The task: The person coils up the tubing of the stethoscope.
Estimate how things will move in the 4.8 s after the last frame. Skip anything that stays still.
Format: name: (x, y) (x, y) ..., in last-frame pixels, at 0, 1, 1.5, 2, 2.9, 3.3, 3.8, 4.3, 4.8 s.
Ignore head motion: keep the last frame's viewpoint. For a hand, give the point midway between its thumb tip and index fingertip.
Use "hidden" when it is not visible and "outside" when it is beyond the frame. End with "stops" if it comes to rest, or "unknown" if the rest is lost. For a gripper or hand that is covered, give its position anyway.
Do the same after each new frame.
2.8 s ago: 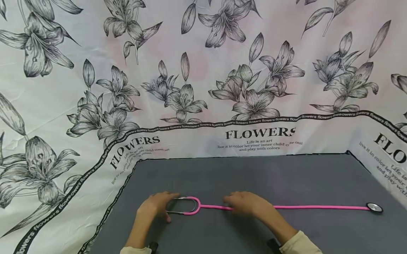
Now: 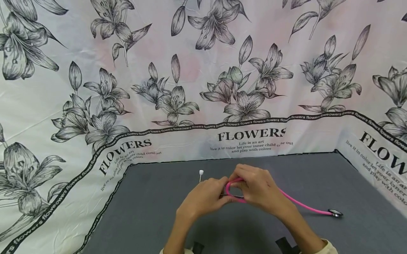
pink stethoscope: (240, 190) (247, 194) (252, 193) (249, 189) (237, 173) (232, 172) (235, 176) stops
left hand: (233, 196) (237, 194) (242, 191) (241, 183) (235, 169) (231, 168) (233, 173) (237, 173) (237, 175)
right hand: (234, 184) (245, 176) (252, 174) (249, 180) (235, 195) (234, 212) (238, 175) (240, 167) (243, 169)

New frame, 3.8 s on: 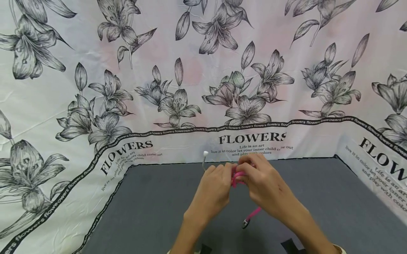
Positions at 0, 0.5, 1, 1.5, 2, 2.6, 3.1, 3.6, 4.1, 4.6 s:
pink stethoscope: (237, 178) (236, 178) (236, 179) (238, 183) (239, 176) (226, 160) (226, 162) (234, 171) (234, 176) (239, 181)
left hand: (234, 175) (238, 175) (238, 177) (240, 178) (236, 168) (221, 154) (227, 156) (234, 166) (238, 175) (241, 182)
right hand: (239, 176) (241, 169) (244, 171) (247, 171) (242, 168) (228, 183) (232, 188) (241, 166) (242, 168) (248, 167)

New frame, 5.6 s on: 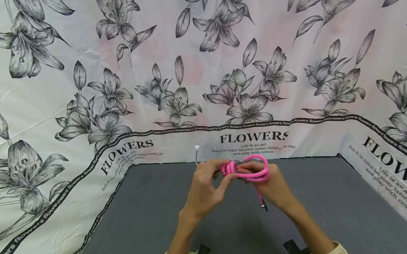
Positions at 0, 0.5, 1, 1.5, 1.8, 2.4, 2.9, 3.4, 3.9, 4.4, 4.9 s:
pink stethoscope: (234, 170) (225, 163) (217, 160) (229, 171) (230, 177) (233, 183) (233, 176) (220, 165) (214, 162) (217, 165) (223, 169)
left hand: (237, 170) (226, 162) (219, 159) (230, 173) (232, 180) (236, 188) (236, 179) (225, 167) (219, 164) (220, 168) (226, 172)
right hand: (243, 172) (232, 184) (231, 187) (238, 160) (236, 161) (241, 164) (244, 171) (226, 184) (236, 172) (243, 158) (242, 167)

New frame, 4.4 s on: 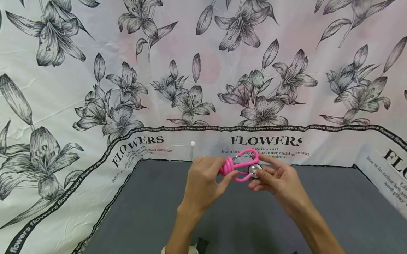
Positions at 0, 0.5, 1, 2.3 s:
pink stethoscope: (231, 166) (238, 170) (238, 171) (241, 174)
left hand: (235, 169) (241, 175) (241, 175) (243, 177)
right hand: (259, 161) (257, 170) (259, 173) (277, 174)

